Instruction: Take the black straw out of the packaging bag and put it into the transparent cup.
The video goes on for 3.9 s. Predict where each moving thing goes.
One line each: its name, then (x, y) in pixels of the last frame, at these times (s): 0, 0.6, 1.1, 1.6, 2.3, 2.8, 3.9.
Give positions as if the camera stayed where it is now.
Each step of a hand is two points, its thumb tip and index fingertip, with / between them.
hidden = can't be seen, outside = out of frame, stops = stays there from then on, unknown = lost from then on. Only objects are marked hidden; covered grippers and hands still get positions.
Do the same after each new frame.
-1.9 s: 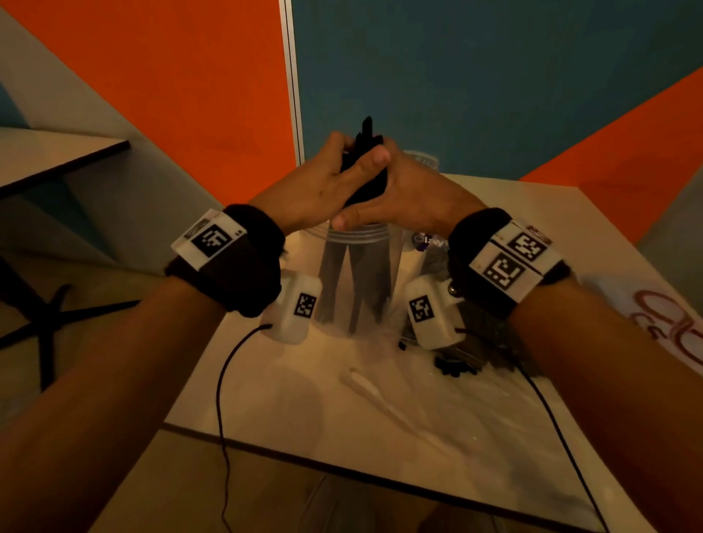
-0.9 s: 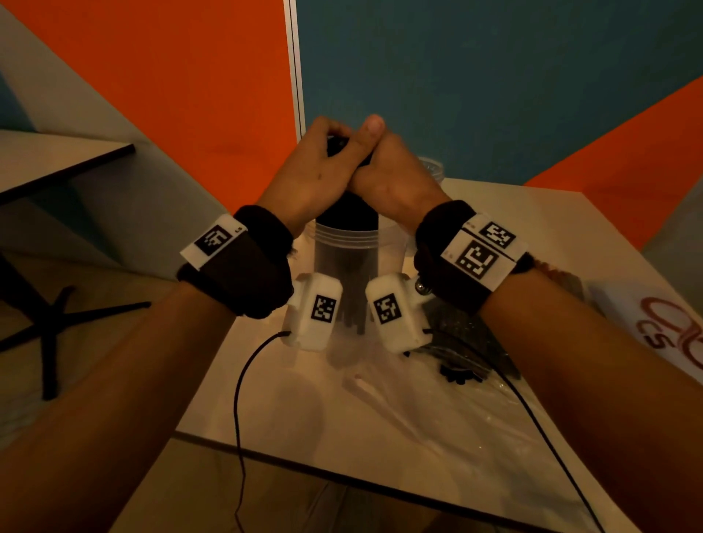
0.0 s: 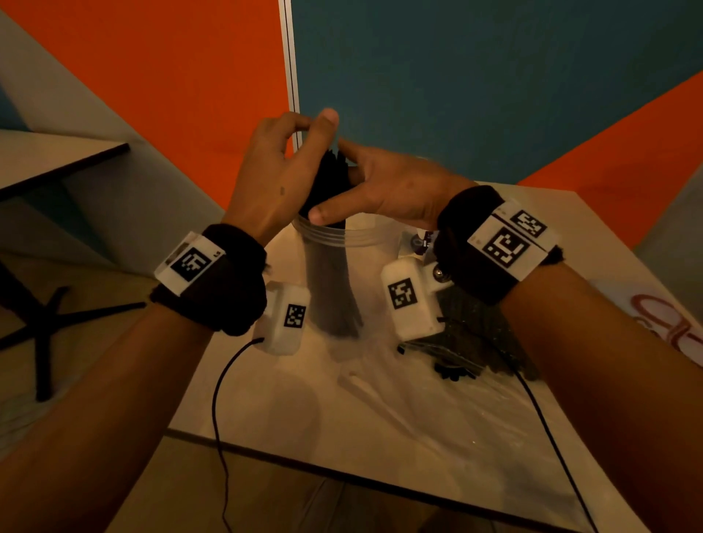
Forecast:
clear plastic straw packaging bag: (472, 335) (472, 335) (523, 335) (518, 331) (527, 330) (519, 364) (477, 361)
bunch of black straws: hidden hidden hidden (455, 335) (468, 329) (486, 351) (481, 296)
left hand: (328, 108)/(325, 138) (467, 281)/(445, 284) (459, 318)/(464, 318) (466, 308)/(472, 309) (471, 313)/(475, 313) (475, 392)/(501, 302) (524, 285)/(536, 269)
right hand: (307, 223)/(315, 165) (508, 205)/(492, 183) (444, 368)/(419, 345) (433, 349)/(432, 358) (444, 368)/(421, 357) (480, 378)/(456, 357) (439, 333)/(465, 206)

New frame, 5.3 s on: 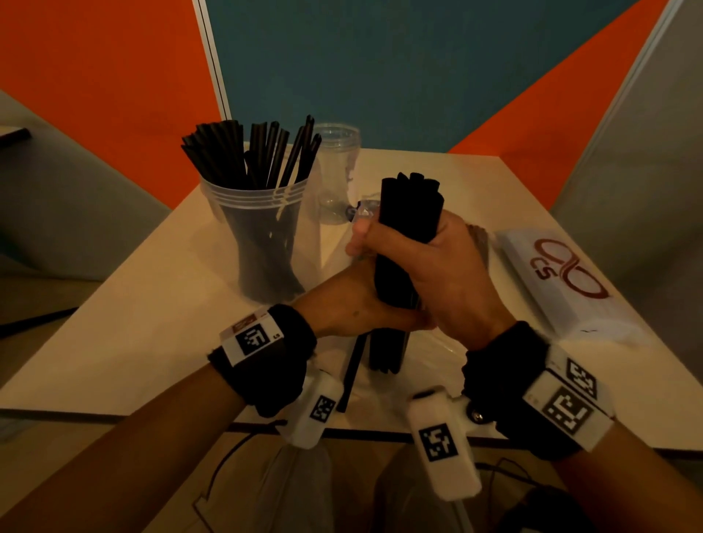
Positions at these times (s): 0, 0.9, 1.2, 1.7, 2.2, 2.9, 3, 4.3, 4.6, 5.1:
bunch of black straws: (257, 192) (250, 209) (249, 213) (260, 209) (265, 209) (257, 191) stops
clear plastic straw packaging bag: (434, 335) (434, 335) (434, 335) (434, 335) (434, 335) (411, 275) (413, 278) (412, 273) (414, 273) (413, 319)
bunch of black straws: (400, 269) (315, 160) (284, 121) (276, 176) hidden hidden hidden hidden hidden hidden
bunch of black straws: hidden hidden hidden hidden hidden hidden hidden (369, 282) (361, 308) (398, 266)

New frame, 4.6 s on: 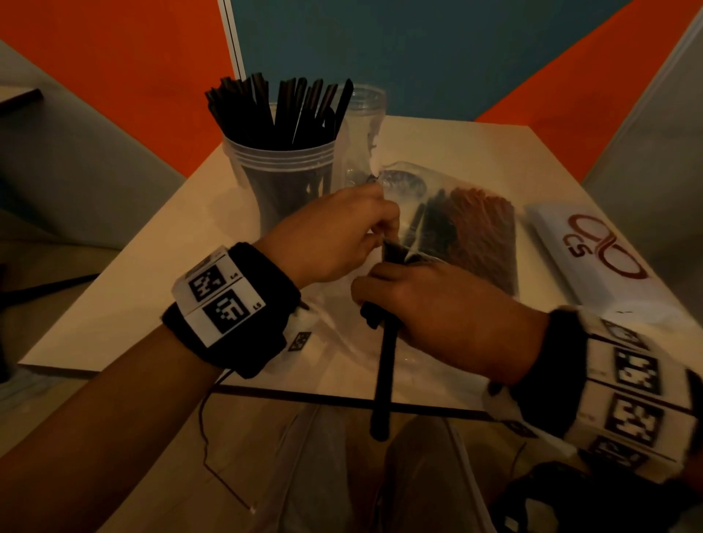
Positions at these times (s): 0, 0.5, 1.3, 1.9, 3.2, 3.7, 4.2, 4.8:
clear plastic straw packaging bag: (445, 246) (443, 294) (430, 257) stops
bunch of black straws: (390, 280) (440, 235) (408, 191) (386, 196) (394, 214) hidden hidden (305, 81)
left hand: (380, 234)/(395, 233) (399, 266)/(421, 223) (429, 226)/(435, 228) (420, 221)/(407, 224) (427, 257)/(430, 227) unknown
right hand: (372, 312)/(348, 303) (408, 258)/(396, 254) (385, 128)/(401, 108) (391, 51)/outside (363, 155)/(370, 167) unknown

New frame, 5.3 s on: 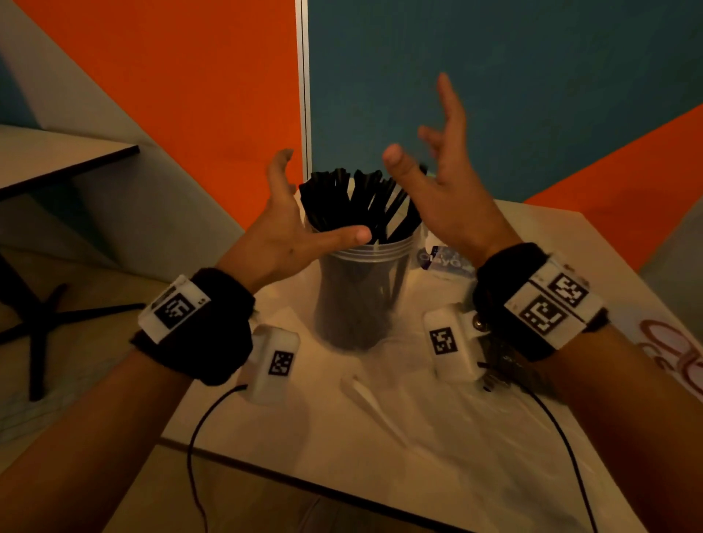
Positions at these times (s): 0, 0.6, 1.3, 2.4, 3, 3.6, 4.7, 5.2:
bunch of black straws: (358, 247) (358, 242) (352, 227) (353, 239) stops
clear plastic straw packaging bag: (500, 368) (500, 368) (500, 368) (500, 368) (500, 368) (534, 345) (551, 351) (555, 351)
left hand: (365, 230)/(296, 149) (371, 210)/(331, 148) (385, 161)/(362, 141) (379, 162)/(363, 139) (431, 272)/(435, 267) (486, 324)/(488, 323) (500, 328)/(506, 326) (489, 323)/(500, 322)
right hand: (388, 144)/(443, 81) (364, 237)/(360, 196) (330, 199)/(351, 149) (457, 165)/(440, 171) (460, 232)/(449, 236) (456, 378)/(460, 374) unknown

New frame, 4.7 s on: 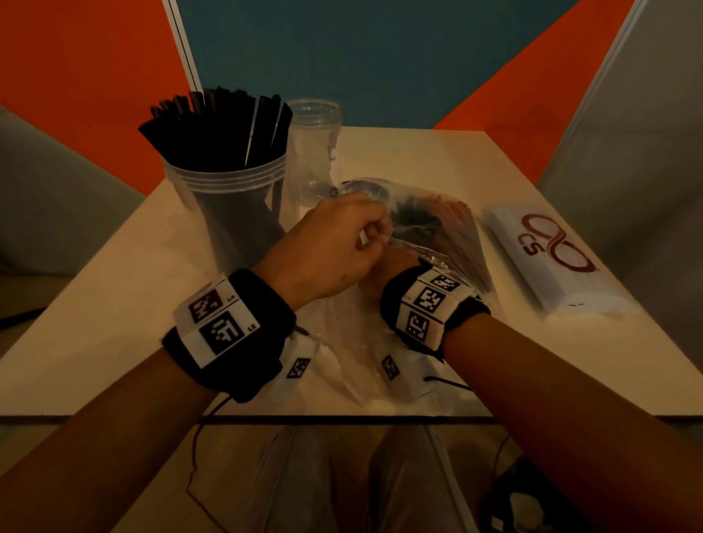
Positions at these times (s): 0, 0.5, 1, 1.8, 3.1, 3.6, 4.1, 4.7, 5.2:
clear plastic straw packaging bag: (423, 244) (424, 242) (423, 243) (422, 248) (408, 285) stops
bunch of black straws: hidden hidden hidden (376, 292) (388, 234) (366, 216) (356, 237) hidden hidden
left hand: (384, 235)/(391, 233) (375, 232)/(385, 229) (374, 235)/(387, 229) (363, 231)/(369, 227) (383, 267)/(384, 268) (398, 251)/(404, 240) (389, 260)/(393, 235) unknown

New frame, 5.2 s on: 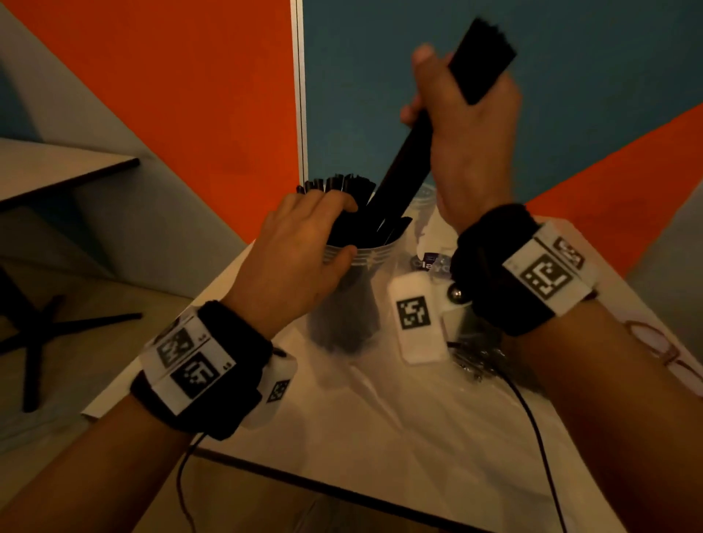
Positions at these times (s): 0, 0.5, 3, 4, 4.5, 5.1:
clear plastic straw packaging bag: (472, 346) (472, 346) (528, 349) (592, 429) stops
bunch of black straws: hidden hidden hidden (515, 345) (496, 358) (519, 315)

